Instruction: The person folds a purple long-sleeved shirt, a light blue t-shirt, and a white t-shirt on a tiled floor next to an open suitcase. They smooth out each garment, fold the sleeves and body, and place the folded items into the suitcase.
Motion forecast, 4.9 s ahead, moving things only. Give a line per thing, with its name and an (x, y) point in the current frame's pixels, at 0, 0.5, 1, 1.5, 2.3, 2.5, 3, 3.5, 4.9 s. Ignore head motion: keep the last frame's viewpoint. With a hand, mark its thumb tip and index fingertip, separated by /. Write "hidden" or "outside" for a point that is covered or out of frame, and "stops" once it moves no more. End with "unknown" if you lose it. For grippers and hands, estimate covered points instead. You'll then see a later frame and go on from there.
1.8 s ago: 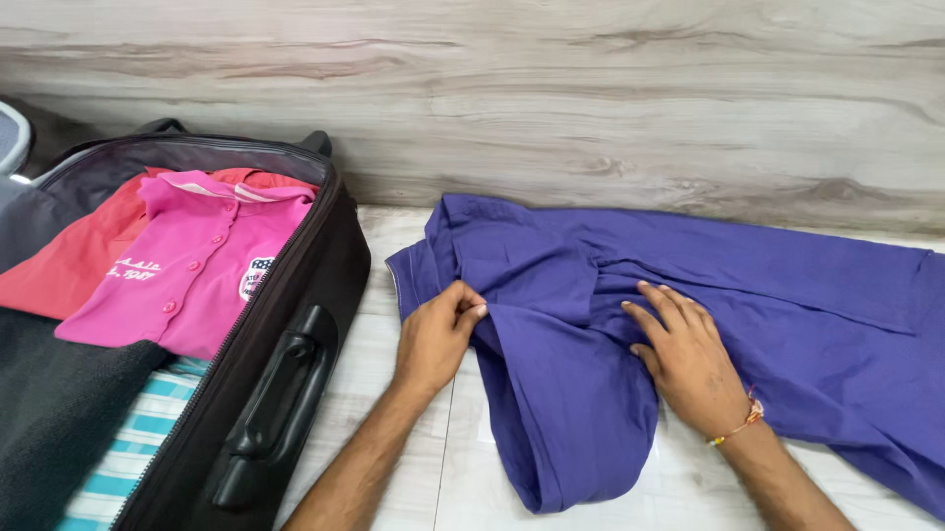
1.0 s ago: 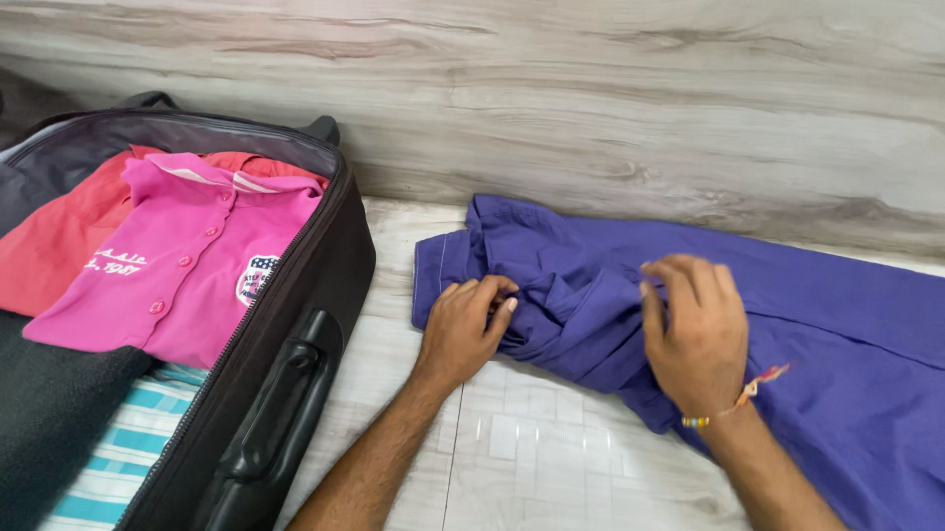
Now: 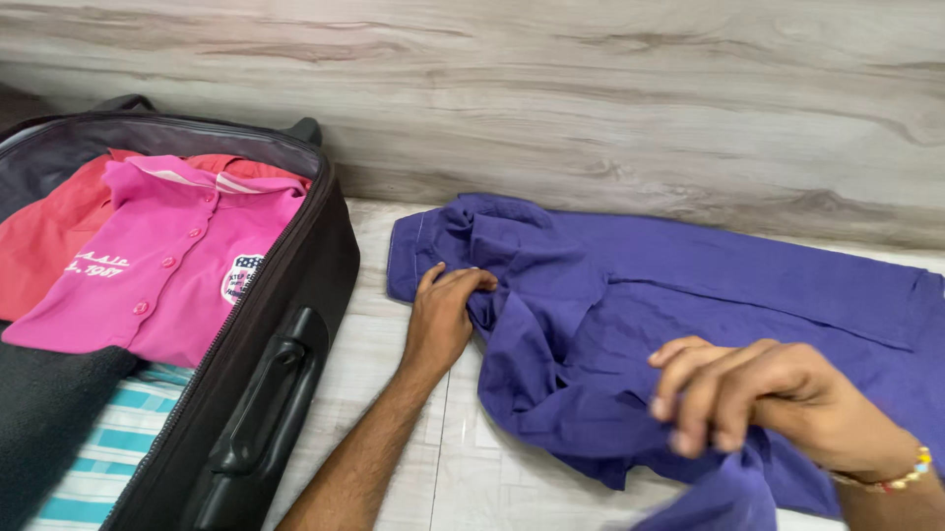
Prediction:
purple long-sleeved shirt: (672, 317) (683, 327) (637, 278) (638, 284) (632, 293) (634, 292) (621, 289) (626, 295) (634, 307)
left hand: (460, 298)/(489, 284) (544, 339)/(559, 302) (513, 273)/(485, 222) (551, 324)/(547, 293) (532, 389)/(549, 375) (545, 418)/(565, 383) (533, 487)/(582, 437) (521, 458)/(537, 416) (480, 373)/(492, 351)
right hand: (711, 428)/(703, 446) (644, 434)/(626, 390) (631, 340)/(620, 326) (556, 342)/(546, 294) outside/(556, 507) outside/(537, 519) (610, 501)/(597, 459) (579, 400)/(572, 366) (580, 489)/(588, 439)

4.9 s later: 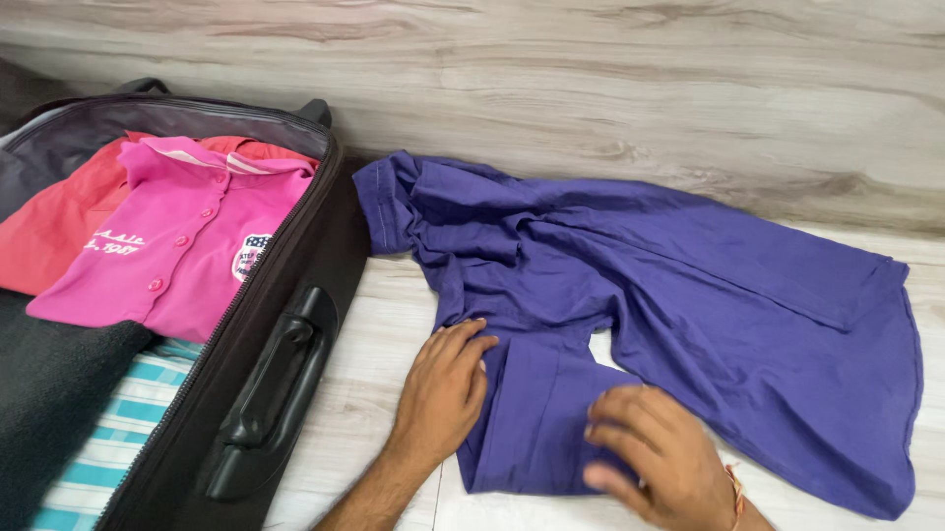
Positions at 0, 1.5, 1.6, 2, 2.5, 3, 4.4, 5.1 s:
purple long-sleeved shirt: (635, 295) (662, 338) (673, 345) (669, 316) (646, 303) (686, 330) (691, 330) (681, 332)
left hand: (478, 363)/(490, 340) (468, 388)/(464, 397) (441, 367)/(444, 377) (465, 222)/(448, 201) (557, 378)/(556, 292) (496, 320)/(527, 305) (446, 303)/(445, 289) (439, 294)/(444, 294)
right hand: (576, 479)/(585, 430) (881, 506)/(830, 461) (912, 524)/(852, 484) (891, 379)/(895, 364) (852, 406)/(920, 386) outside outside outside

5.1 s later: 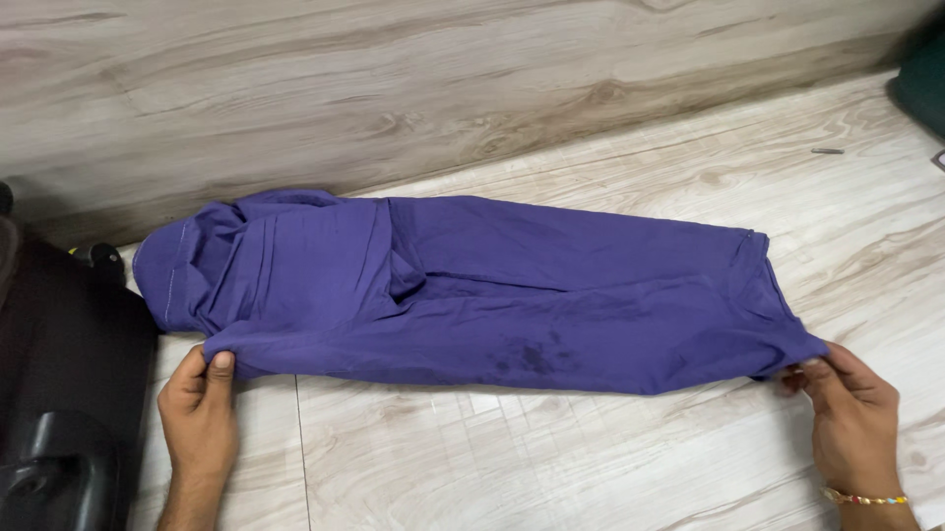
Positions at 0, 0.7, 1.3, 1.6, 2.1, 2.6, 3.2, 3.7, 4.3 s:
purple long-sleeved shirt: (472, 295) (460, 333) (492, 337) (428, 344) (421, 334) (466, 340) (379, 337) (398, 343) (398, 340)
left hand: (227, 351)/(240, 345) (177, 401)/(149, 375) (403, 344)/(371, 271) (318, 301)/(301, 248) (501, 393)/(474, 320) (736, 496)/(721, 477) (439, 425)/(416, 386) (529, 443)/(518, 427) (489, 394)/(485, 378)
right hand: (805, 357)/(795, 341) (825, 347)/(811, 325) (646, 377)/(668, 317) (582, 379)/(590, 311) (632, 331)/(665, 283) (724, 311)/(722, 295) (519, 264)/(507, 246) (573, 326)/(562, 320) (568, 321)/(558, 313)

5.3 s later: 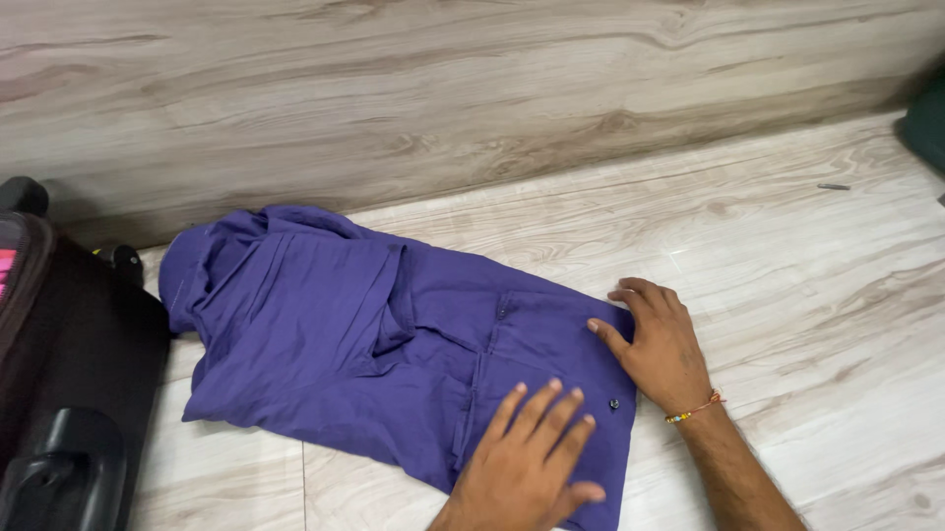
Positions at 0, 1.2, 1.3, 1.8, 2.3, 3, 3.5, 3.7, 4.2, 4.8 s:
purple long-sleeved shirt: (406, 354) (389, 355) (380, 362) (391, 349) (389, 356) (414, 372) (391, 357) (357, 357) (387, 361) (349, 298)
left hand: (594, 495)/(579, 425) (394, 443)/(389, 412) (371, 452)/(341, 415) (485, 446)/(450, 372) (486, 526)/(482, 450) (337, 454)/(356, 444) (189, 371)/(143, 345) (327, 391)/(297, 335) (360, 477)/(326, 383) (274, 392)/(173, 352)
right hand: (589, 329)/(613, 294) (505, 255)/(501, 227) (498, 269)/(498, 244) (472, 361)/(455, 315) (570, 311)/(536, 291) (585, 272)/(590, 266) (461, 249)/(466, 230) (406, 323)/(404, 279) (444, 384)/(439, 334) (374, 258)/(368, 250)

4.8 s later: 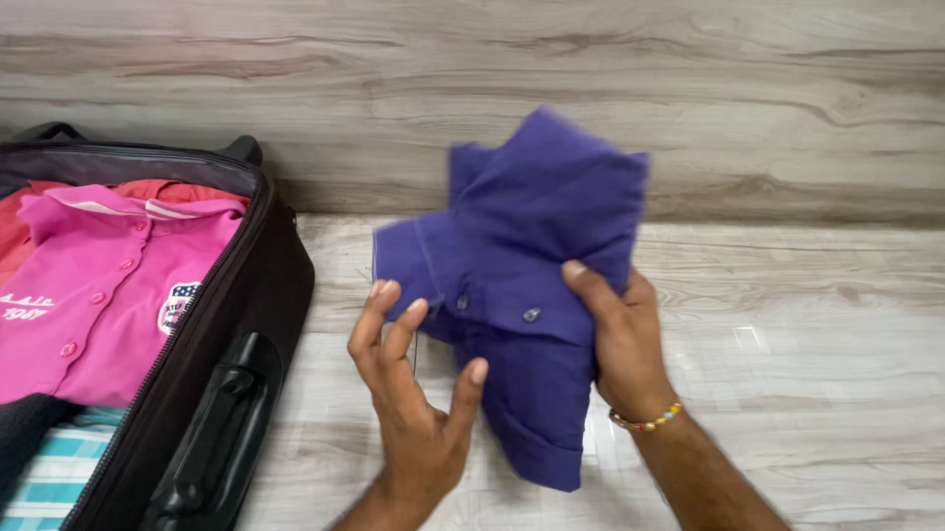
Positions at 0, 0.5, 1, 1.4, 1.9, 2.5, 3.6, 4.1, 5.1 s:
purple long-sleeved shirt: (532, 295) (559, 362) (553, 369) (544, 367) (545, 377) (556, 376) (550, 382) (551, 380) (546, 371)
left hand: (478, 356)/(414, 301) (470, 360)/(422, 306) (561, 420)/(532, 345) (485, 374)/(456, 324) (519, 324)/(510, 302) (595, 348)/(591, 307) (584, 326)/(585, 288) (582, 315)/(574, 244) (526, 298)/(491, 248)
right hand: (570, 267)/(555, 257) (607, 428)/(588, 438) (569, 386)/(587, 324) (576, 383)/(603, 337) (544, 330)/(537, 316) (554, 345)/(542, 310) (566, 334)/(578, 300) (564, 337)/(574, 300) (537, 304)/(567, 263)

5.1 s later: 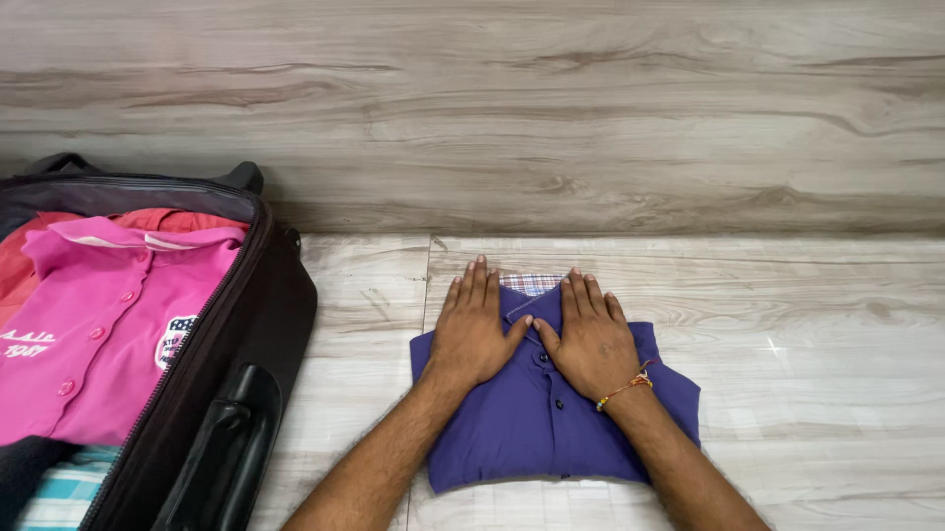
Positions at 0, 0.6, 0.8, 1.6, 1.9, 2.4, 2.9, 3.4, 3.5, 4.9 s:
purple long-sleeved shirt: (549, 391) (549, 393) (550, 390) (542, 390) (551, 391) (603, 373) (345, 269) outside outside outside
left hand: (527, 317)/(490, 268) (524, 338)/(502, 295) (522, 339)/(500, 294) (474, 404)/(426, 348) (477, 405)/(428, 345) (525, 343)/(475, 308) (165, 285)/(162, 201) outside outside outside
right hand: (538, 323)/(567, 280) (536, 325)/(550, 292) (533, 323)/(555, 281) (596, 380)/(630, 332) (623, 405)/(666, 356) (680, 373)/(699, 347) (471, 250)/(475, 200) outside outside outside

